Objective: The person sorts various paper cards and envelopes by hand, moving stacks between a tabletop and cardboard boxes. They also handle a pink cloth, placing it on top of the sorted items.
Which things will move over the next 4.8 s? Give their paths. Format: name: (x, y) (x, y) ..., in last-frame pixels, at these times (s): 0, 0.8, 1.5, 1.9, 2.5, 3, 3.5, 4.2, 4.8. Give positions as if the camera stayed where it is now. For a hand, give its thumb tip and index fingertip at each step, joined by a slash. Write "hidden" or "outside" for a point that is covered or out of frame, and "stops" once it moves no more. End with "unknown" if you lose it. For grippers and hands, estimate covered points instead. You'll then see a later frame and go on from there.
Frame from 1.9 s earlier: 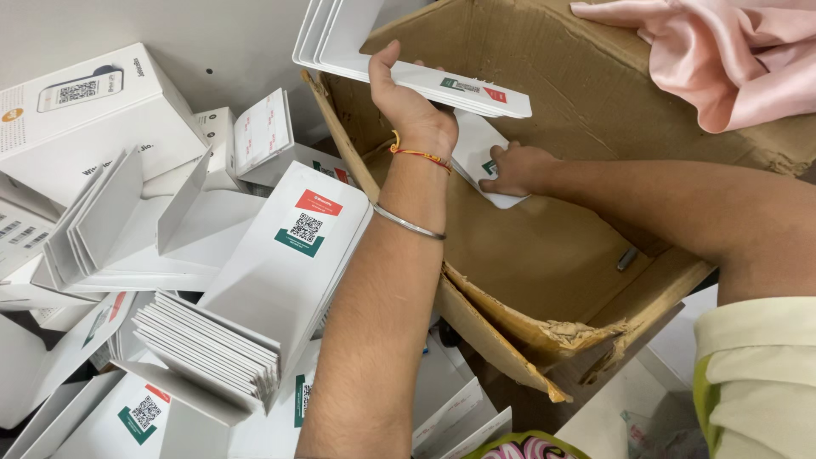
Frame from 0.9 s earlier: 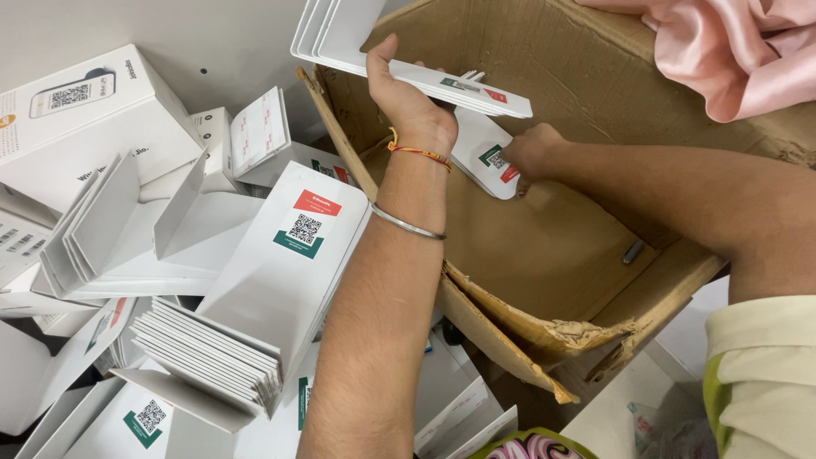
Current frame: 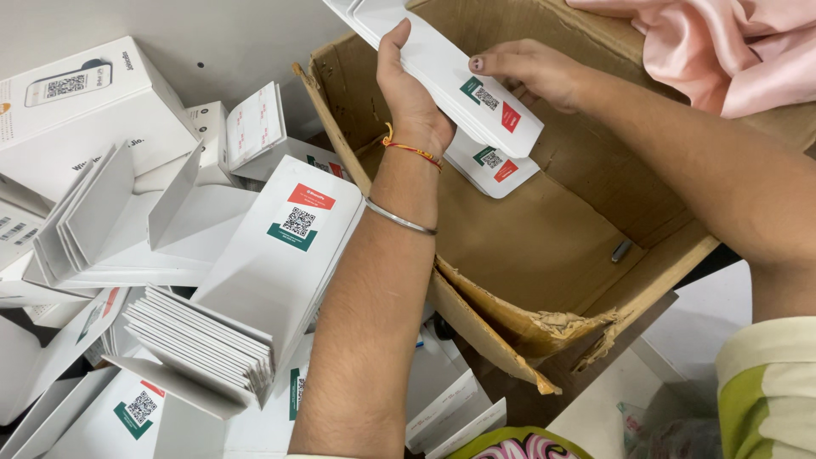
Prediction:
white L-shaped QR card 2: (453, 74) (506, 137) (508, 162) hidden hidden hidden hidden hidden hidden
white L-shaped QR card 3: (444, 97) (417, 68) (463, 96) (507, 151) (500, 152) (482, 140) (369, 180) stops
white L-shaped QR card 4: (198, 217) (198, 217) (198, 217) (198, 217) (198, 217) (198, 217) (198, 217) (176, 227) (190, 224)
left hand: (402, 31)/(429, 28) (417, 50)/(424, 54) (461, 36)/(471, 51) (426, 48)/(380, 73) (433, 49)/(430, 62) (447, 48)/(426, 67) (463, 3)/(426, 15) (90, 237)/(78, 203) (91, 245)/(88, 204)
right hand: (478, 68)/(472, 69) (495, 168)/(508, 163) (481, 143)/(460, 105) (526, 197)/(529, 176) (501, 193)/(530, 139) (526, 192)/(504, 158) (475, 168)/(469, 128) (160, 218)/(124, 194) (176, 218)/(155, 226)

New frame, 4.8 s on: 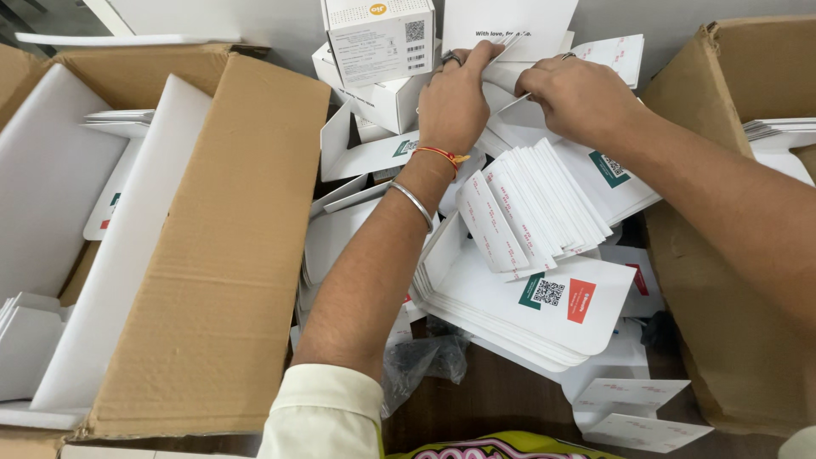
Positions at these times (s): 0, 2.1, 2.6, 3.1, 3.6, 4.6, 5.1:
white L-shaped QR card 4: (525, 108) outside outside outside outside outside outside
left hand: (469, 83)/(495, 50) outside outside (803, 172)/(770, 155) (810, 175)/(778, 163) outside/(814, 32) (489, 44)/(495, 34)
right hand: (547, 94)/(525, 93) outside outside (781, 257)/(810, 220) (768, 236)/outside (783, 96)/outside (568, 90)/(579, 76)

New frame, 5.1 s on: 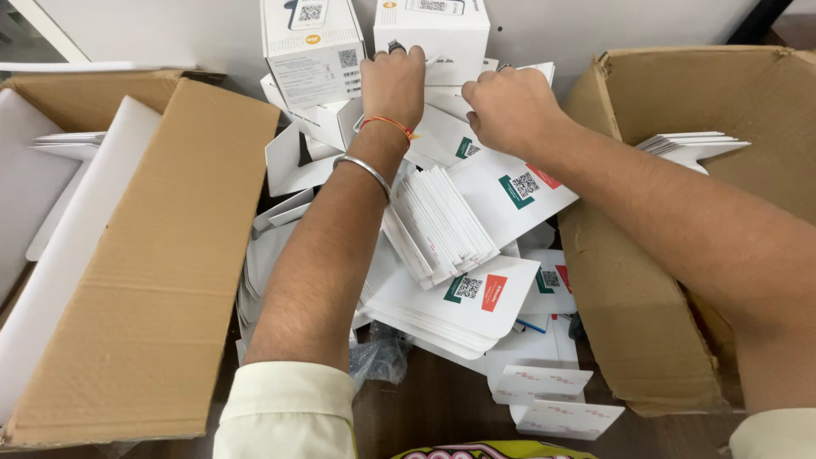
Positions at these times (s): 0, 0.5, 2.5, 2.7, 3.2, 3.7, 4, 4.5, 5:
white L-shaped QR card 5: (436, 131) (436, 135) (801, 107) outside (757, 192) (729, 186) (720, 212) stops
white L-shaped QR card with taped base: (541, 77) (541, 77) (541, 77) (541, 77) (541, 77) (541, 77) (541, 77) (521, 82) (505, 86)
left hand: (408, 77)/(412, 68) (419, 90)/(411, 80) unknown
right hand: (474, 117)/(483, 104) (458, 118)/(460, 42) (739, 136)/outside (756, 219)/outside (705, 229)/(745, 200) (683, 224)/(723, 208) (716, 176)/(738, 146) (573, 89)/(585, 66) (514, 136)/(506, 93)

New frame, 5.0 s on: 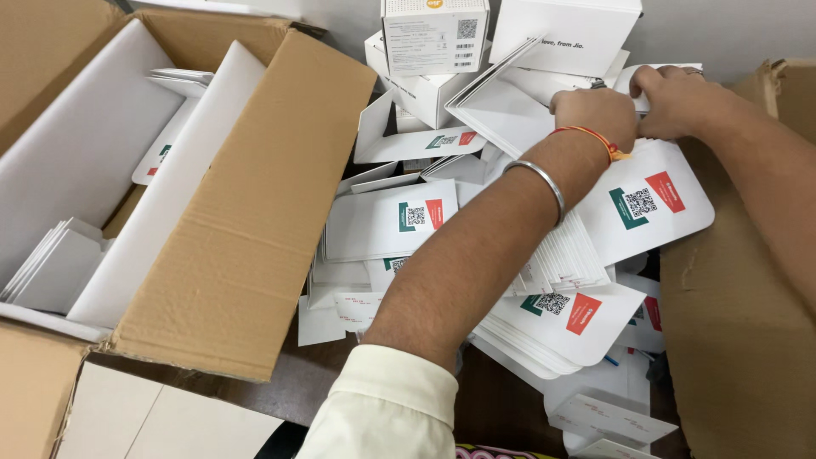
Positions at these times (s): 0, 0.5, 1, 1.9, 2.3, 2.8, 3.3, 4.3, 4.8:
white L-shaped QR card with taped base: (644, 83) (639, 98) (641, 107) (621, 49) (573, 76) (590, 96) (616, 75) outside outside
white L-shaped QR card 6: (510, 115) (510, 115) (510, 115) (510, 115) (510, 115) (515, 126) (542, 140) (523, 132) (523, 132)
left hand: (615, 128)/(607, 122) (592, 134)/(584, 131) (593, 131)/(586, 125) (565, 6)/outside (500, 15)/(504, 23) (539, 14)/(519, 24) outside outside outside
right hand: (637, 140)/(638, 91) (633, 130)/(662, 88) (642, 148)/(657, 74) (627, 46)/outside (582, 130)/(613, 66) (599, 160)/(613, 63) (621, 138)/(642, 20) outside outside

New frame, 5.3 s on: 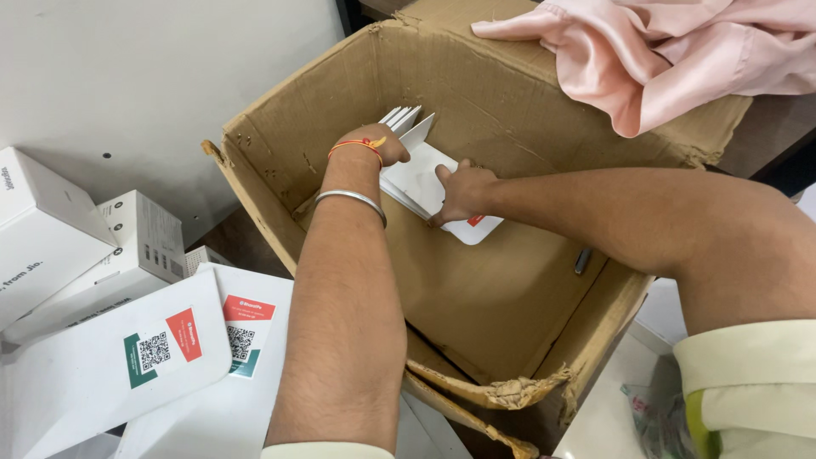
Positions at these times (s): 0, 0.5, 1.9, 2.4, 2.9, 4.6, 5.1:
white L-shaped QR card with taped base: (436, 185) (428, 180) (395, 207) hidden hidden hidden hidden
left hand: (404, 157)/(389, 148) (405, 162)/(391, 153) (404, 163)/(394, 154) (255, 194)/(256, 186) outside (15, 369)/outside (24, 365)/outside
right hand: (431, 226)/(449, 175) (452, 248)/(492, 231) (454, 244)/(469, 222) (383, 173)/(406, 152) (73, 422)/(75, 362) unknown

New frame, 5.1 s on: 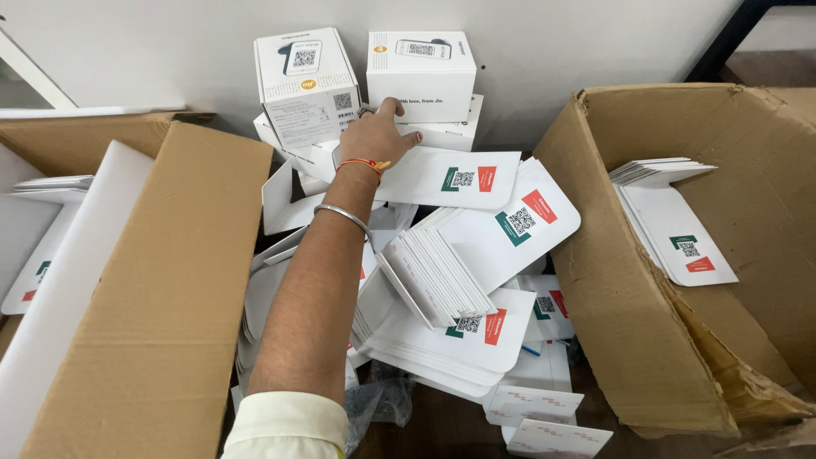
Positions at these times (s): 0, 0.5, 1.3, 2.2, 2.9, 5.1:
pink satin cloth: hidden (486, 93) (485, 124) (414, 178) (427, 167) (802, 255)
white L-shaped QR card 6: (436, 176) (456, 180) (456, 180) (386, 114) (384, 122) hidden
left hand: (419, 138)/(398, 112) (496, 144)/(475, 78) (417, 112)/(409, 96) (397, 113)/(395, 91) (387, 121)/(386, 100) unknown

